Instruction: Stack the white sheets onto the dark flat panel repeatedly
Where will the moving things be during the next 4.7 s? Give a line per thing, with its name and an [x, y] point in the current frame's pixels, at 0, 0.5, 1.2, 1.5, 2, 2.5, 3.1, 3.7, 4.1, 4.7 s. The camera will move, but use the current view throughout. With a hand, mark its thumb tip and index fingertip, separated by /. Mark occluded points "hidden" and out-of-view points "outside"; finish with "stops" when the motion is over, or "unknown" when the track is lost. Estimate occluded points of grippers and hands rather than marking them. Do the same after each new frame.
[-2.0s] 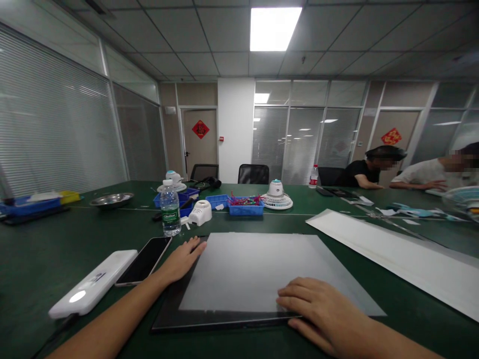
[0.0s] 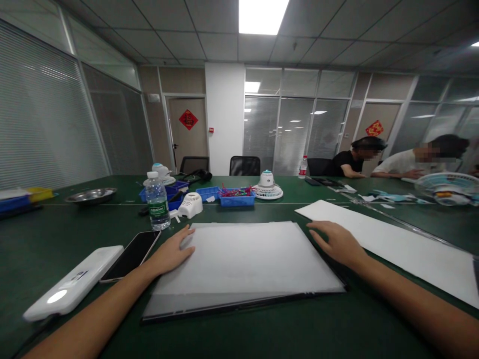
translucent white sheet: [245, 259] [185, 282] [185, 282] [185, 282] hidden hidden hidden hidden hidden hidden
translucent white sheet: [385, 240] [386, 240] [280, 258] [273, 257] [249, 261] [243, 264] [243, 264] hidden hidden hidden
opaque white sheet: hidden hidden [384, 239] [384, 239] [384, 239] [386, 241] [295, 241] [249, 267] [250, 266] [255, 270]
left hand: [194, 248]/[195, 229] [196, 240]/[196, 239] [195, 236]/[195, 233] [195, 241]/[195, 234] [195, 241]/[197, 233] [181, 246]/[194, 235] [194, 237]/[196, 234] [191, 240]/[193, 232] [195, 245]/[196, 233] [202, 248]/[202, 240]
right hand: [314, 236]/[309, 228] [336, 233]/[338, 233] [285, 293]/[267, 277] [288, 273]/[277, 253] [290, 289]/[273, 262] [343, 233]/[344, 232] [297, 262]/[288, 257] [291, 315]/[267, 288] [287, 307]/[266, 292] [288, 309]/[273, 282]

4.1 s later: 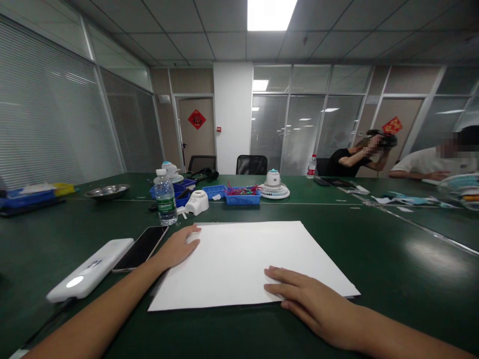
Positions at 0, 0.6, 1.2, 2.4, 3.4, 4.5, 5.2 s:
dark flat panel: [247, 262] [247, 262] [267, 267] [311, 217] [358, 224] [259, 256] [253, 257]
opaque white sheet: [251, 262] [257, 267] [270, 248] hidden hidden [361, 220] [353, 219]
left hand: [199, 240]/[200, 229] [205, 243]/[206, 235] [202, 247]/[212, 234] [212, 245]/[214, 228] [207, 242]/[210, 233] [202, 243]/[206, 232] [203, 235]/[201, 237]
right hand: [288, 306]/[267, 289] [289, 307]/[274, 280] [334, 287]/[322, 285] [362, 213]/[363, 204] [373, 199]/[380, 197] [354, 227]/[358, 230] [343, 225]/[346, 226]

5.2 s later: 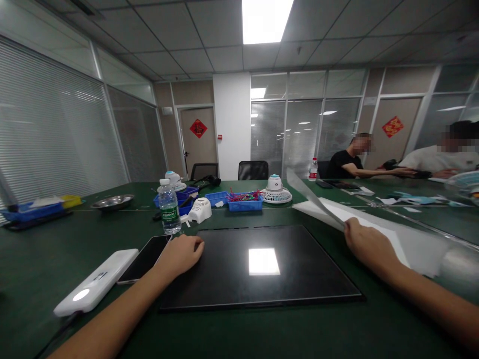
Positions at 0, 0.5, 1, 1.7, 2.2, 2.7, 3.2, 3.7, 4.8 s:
translucent white sheet: hidden hidden hidden hidden hidden [370, 231] [370, 231] [335, 241] [256, 264]
translucent white sheet: hidden [370, 229] [370, 229] [370, 226] [365, 231] [258, 258] [255, 264] [255, 263] hidden
opaque white sheet: [356, 223] [266, 256] [256, 262] [251, 266] [251, 266] [251, 266] hidden hidden hidden
left hand: [206, 244]/[204, 245] [198, 231]/[204, 234] [206, 243]/[206, 241] [205, 245]/[205, 242] [204, 243]/[204, 241] [194, 229]/[201, 235] [199, 247]/[202, 235] [204, 250]/[205, 238] [204, 248]/[201, 230]
right hand: [346, 229]/[350, 230] [293, 292]/[298, 293] [301, 294]/[293, 288] [365, 242]/[364, 242] [333, 238]/[328, 233] [303, 289]/[289, 280] [329, 249]/[318, 238] unknown

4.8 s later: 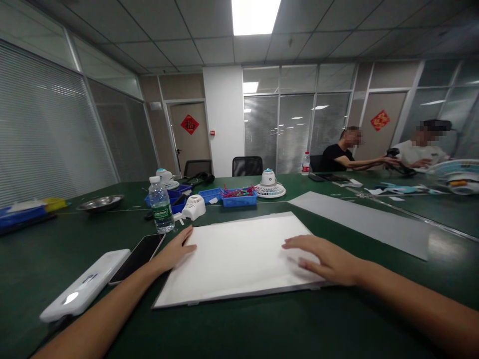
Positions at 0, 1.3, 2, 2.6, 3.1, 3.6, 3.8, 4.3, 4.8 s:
dark flat panel: [249, 257] [249, 257] [249, 257] [249, 257] [250, 253] [257, 254] [258, 251] [259, 239] [309, 218]
translucent white sheet: [356, 219] hidden [248, 256] [246, 254] [248, 248] [253, 238] [255, 234] [257, 234] hidden
left hand: [196, 244]/[193, 226] [195, 232]/[200, 233] [195, 243]/[192, 226] [202, 247]/[197, 231] [192, 244]/[197, 230] [196, 247]/[201, 236] [197, 253]/[201, 234] [202, 252]/[206, 233] [199, 245]/[199, 231]

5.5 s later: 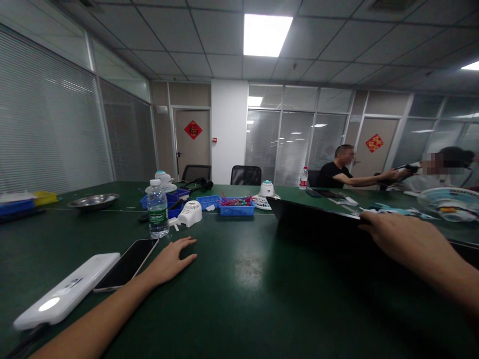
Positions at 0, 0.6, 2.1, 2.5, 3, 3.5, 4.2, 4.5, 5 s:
dark flat panel: [359, 234] [290, 257] [238, 273] stops
translucent white sheet: hidden [353, 231] [351, 229] [345, 229] [242, 264] [246, 269] [239, 274] [239, 274] hidden
translucent white sheet: hidden hidden hidden hidden hidden [354, 231] [312, 206] [262, 262] [237, 271]
left hand: [196, 253]/[196, 240] [190, 236]/[195, 237] [188, 249]/[190, 246] [193, 248]/[193, 246] [189, 240]/[191, 234] [187, 256]/[197, 246] [186, 256]/[195, 242] [191, 246]/[194, 238] [189, 239]/[184, 228]
right hand: [361, 225]/[360, 223] [320, 278]/[304, 271] [360, 247]/[356, 240] [329, 245]/[325, 244] [292, 296]/[286, 292] [350, 244]/[353, 238] [322, 242]/[316, 236] [297, 294]/[283, 290] [294, 321]/[281, 304]

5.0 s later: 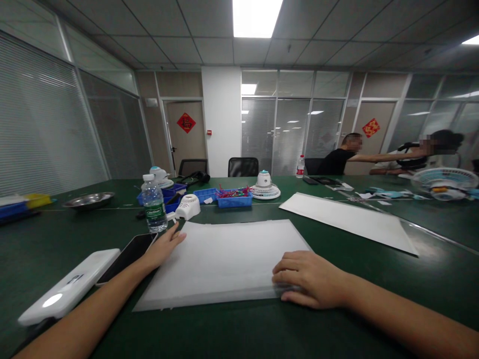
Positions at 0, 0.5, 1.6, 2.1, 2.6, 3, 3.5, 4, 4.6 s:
translucent white sheet: [348, 218] [348, 218] [347, 219] [322, 215] [245, 254] [235, 260] stops
opaque white sheet: hidden hidden hidden [348, 221] [348, 221] [348, 221] [348, 221] [345, 218] [247, 255]
left hand: [184, 231]/[180, 221] [187, 243]/[187, 230] [186, 244]/[190, 235] [189, 240]/[190, 234] [172, 222]/[184, 227] [188, 236]/[186, 229] [189, 244]/[189, 234] [190, 244]/[189, 235] [182, 229]/[188, 233]
right hand: [287, 300]/[275, 286] [284, 295]/[275, 286] [344, 228]/[349, 225] [313, 233]/[314, 234] unknown

